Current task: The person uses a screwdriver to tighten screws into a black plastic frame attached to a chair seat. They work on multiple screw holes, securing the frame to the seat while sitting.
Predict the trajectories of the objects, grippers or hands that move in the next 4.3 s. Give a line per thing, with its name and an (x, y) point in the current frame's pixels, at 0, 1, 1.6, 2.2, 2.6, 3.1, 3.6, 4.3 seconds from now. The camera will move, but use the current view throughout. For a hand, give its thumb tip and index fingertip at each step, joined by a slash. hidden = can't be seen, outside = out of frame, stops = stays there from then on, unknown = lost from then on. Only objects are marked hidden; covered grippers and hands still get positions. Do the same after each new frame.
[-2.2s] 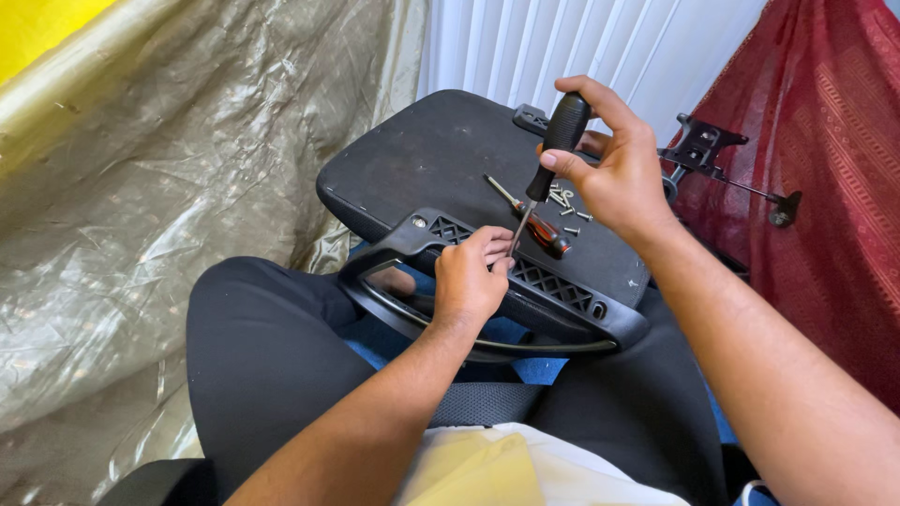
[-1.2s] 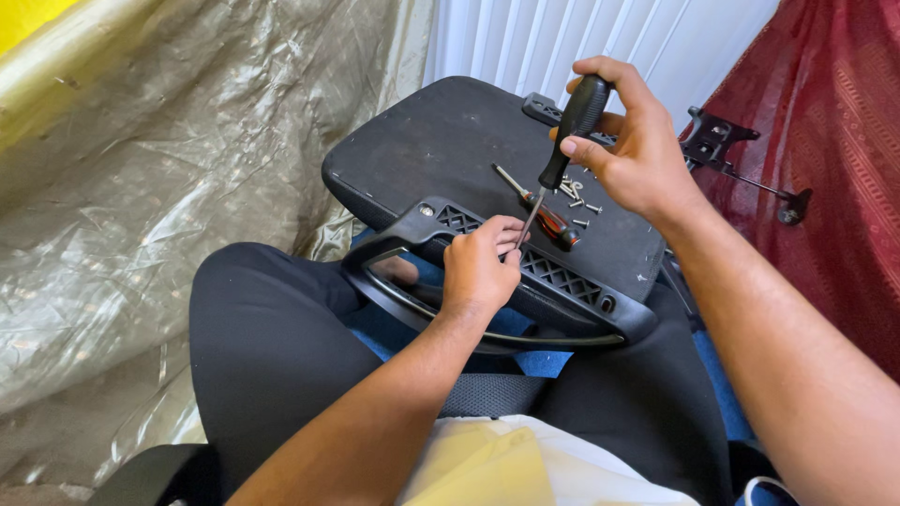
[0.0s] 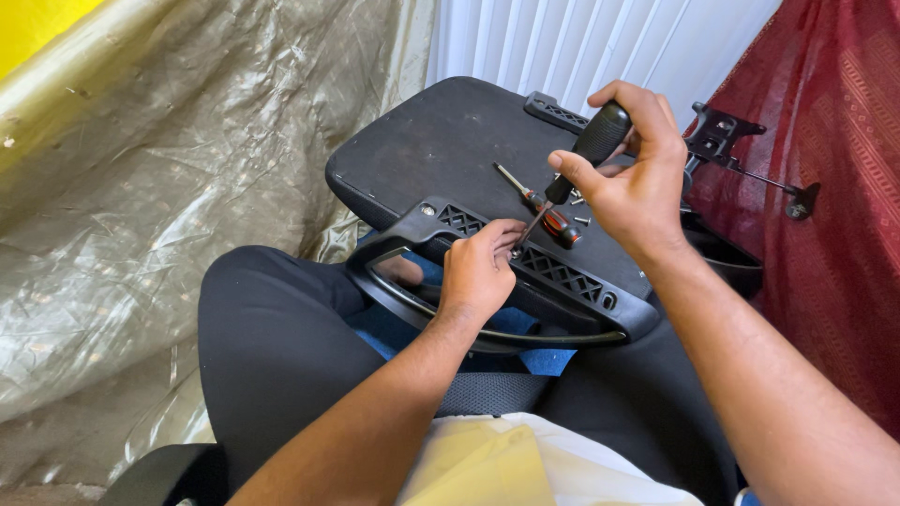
black-handled screwdriver: (579, 162) (570, 153) (560, 150) (564, 151) (572, 154) (554, 151) (552, 147) (562, 148)
left hand: (501, 251)/(519, 225) (502, 252)/(517, 224) (514, 256)/(518, 227) (517, 267)/(505, 206) (515, 267)/(508, 216) (517, 267)/(512, 221) stops
right hand: (554, 156)/(593, 101) (556, 146)/(575, 91) (548, 153)/(561, 82) (557, 154)/(563, 84) (549, 149)/(569, 88) (533, 150)/(542, 90) (550, 141)/(544, 72) (555, 128)/(563, 74)

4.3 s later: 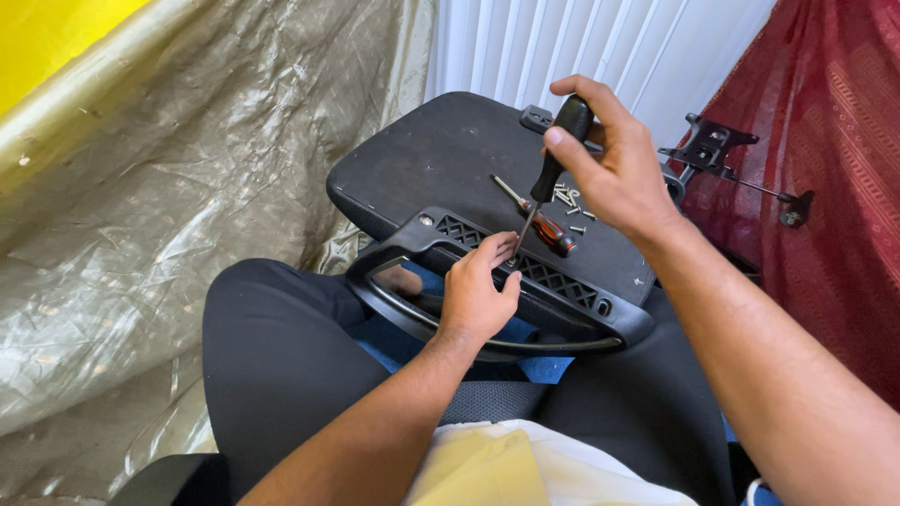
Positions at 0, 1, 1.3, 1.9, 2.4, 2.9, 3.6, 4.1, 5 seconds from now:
black-handled screwdriver: (555, 157) (562, 169) (562, 164) (579, 172) (598, 175) (607, 182) (618, 197) (622, 192) (630, 203)
silver screw: (512, 263) (510, 264) (510, 261) (510, 259) (494, 241) stops
black chair seat with armrests: (485, 197) (485, 197) (485, 197) (485, 197) (485, 197) (485, 197) (485, 197) (485, 197) (481, 179)
left hand: (517, 274)/(513, 235) (514, 277)/(511, 238) (514, 275)/(511, 236) (514, 287)/(515, 232) (529, 289)/(507, 212) (510, 286)/(498, 220) (503, 281)/(491, 223) (502, 279)/(493, 222) (537, 225)/(528, 211)
right hand: (548, 138)/(554, 86) (553, 157)/(569, 111) (561, 159)/(570, 97) (576, 162)/(598, 110) (597, 168)/(630, 121) (614, 170)/(649, 124) (614, 184)/(643, 140) (605, 184)/(646, 144) (613, 191)/(657, 154)

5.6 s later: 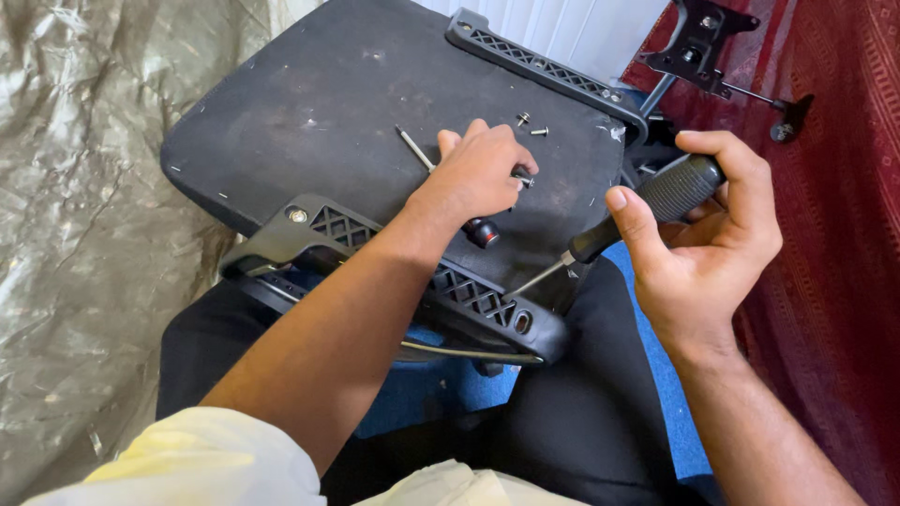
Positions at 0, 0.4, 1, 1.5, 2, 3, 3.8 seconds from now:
black-handled screwdriver: (630, 216) (632, 217) (677, 215) (715, 226) (710, 243) (689, 258) (674, 224)
silver screw: hidden hidden (552, 195) (549, 284) (527, 295) (521, 306) (520, 303)
left hand: (508, 189)/(529, 178) (519, 192)/(529, 188) (546, 201)/(555, 191) (545, 285)/(555, 271) (530, 295)/(539, 285) (504, 299)/(529, 288) (467, 346)/(530, 274)
right hand: (617, 191)/(684, 152) (621, 188)/(687, 151) (663, 190)/(739, 143) (712, 215)/(794, 163) (701, 224)/(784, 180) (677, 257)/(743, 213) (666, 221)/(765, 168)

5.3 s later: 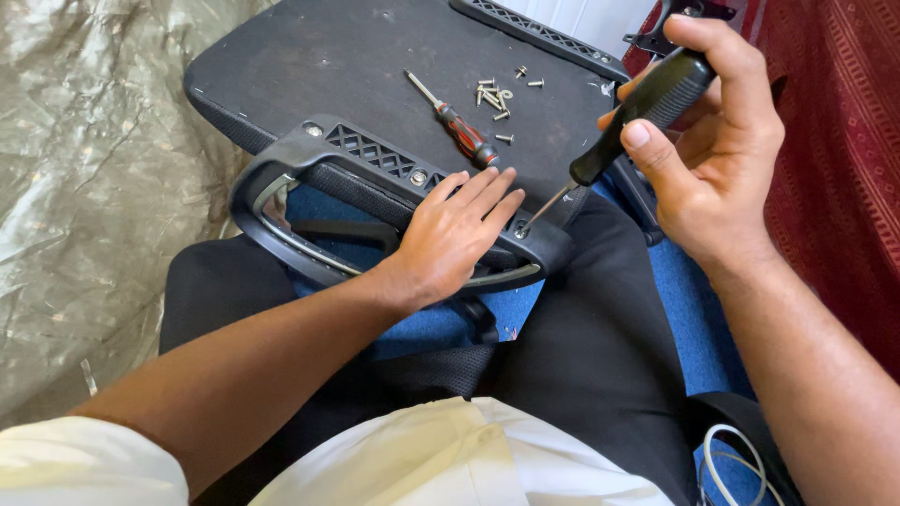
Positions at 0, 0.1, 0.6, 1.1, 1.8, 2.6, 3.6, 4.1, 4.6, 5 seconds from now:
black-handled screwdriver: (626, 126) (628, 123) (618, 128) (608, 151) (614, 148) (591, 136) (593, 122) (591, 129) stops
silver screw: (520, 233) (521, 232) (514, 241) (506, 262) (500, 260) (498, 251) stops
black chair seat with armrests: (408, 93) (410, 93) (414, 95) (421, 110) stops
left hand: (477, 229)/(518, 187) (471, 242)/(517, 193) (477, 235)/(508, 205) (466, 259)/(502, 225) (458, 252)/(498, 225) (452, 251)/(503, 211) stops
right hand: (621, 125)/(681, 37) (628, 129)/(682, 28) (593, 126)/(652, 15) (583, 152)/(627, 30) (634, 150)/(649, 19) (588, 113)/(595, 13) (612, 121)/outside (621, 117)/(608, 7) (606, 137)/(603, 8) (577, 142)/(588, 20)

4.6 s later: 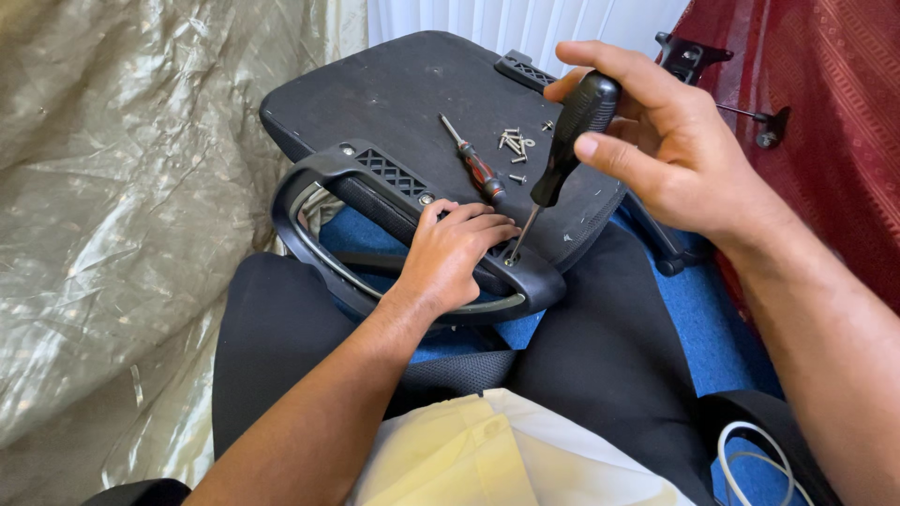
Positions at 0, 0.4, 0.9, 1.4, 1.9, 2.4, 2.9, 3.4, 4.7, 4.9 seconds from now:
right hand: (581, 150)/(571, 56) (562, 157)/(564, 66) (565, 137)/(580, 62) (569, 146)/(568, 50) (571, 159)/(574, 51) (550, 147)/(573, 51) (560, 137)/(585, 50) (550, 137)/(580, 62) (548, 135)/(561, 72) (554, 125)/(558, 71)

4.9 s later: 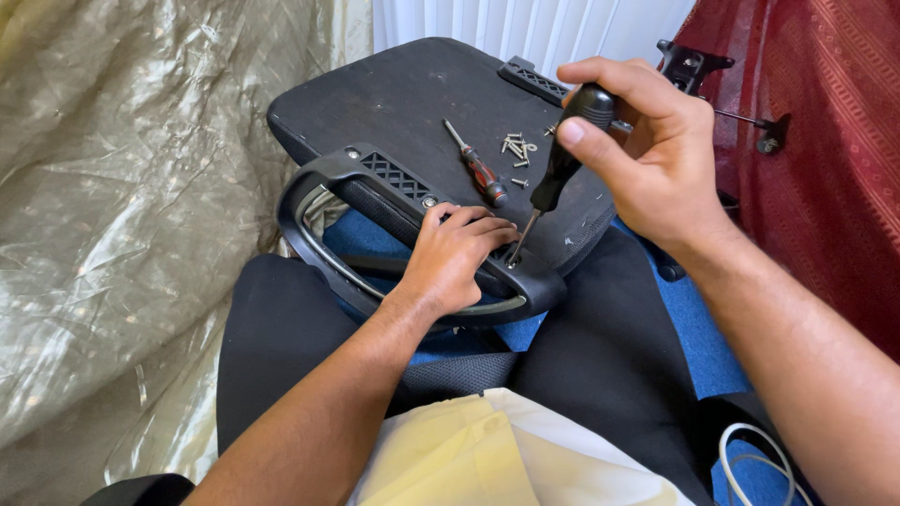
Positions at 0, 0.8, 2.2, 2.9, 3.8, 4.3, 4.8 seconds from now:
right hand: (557, 129)/(562, 77) (564, 158)/(561, 71) (571, 143)/(558, 57) (573, 151)/(571, 68) (540, 161)/(556, 85) (553, 160)/(552, 82) (562, 165)/(561, 65)

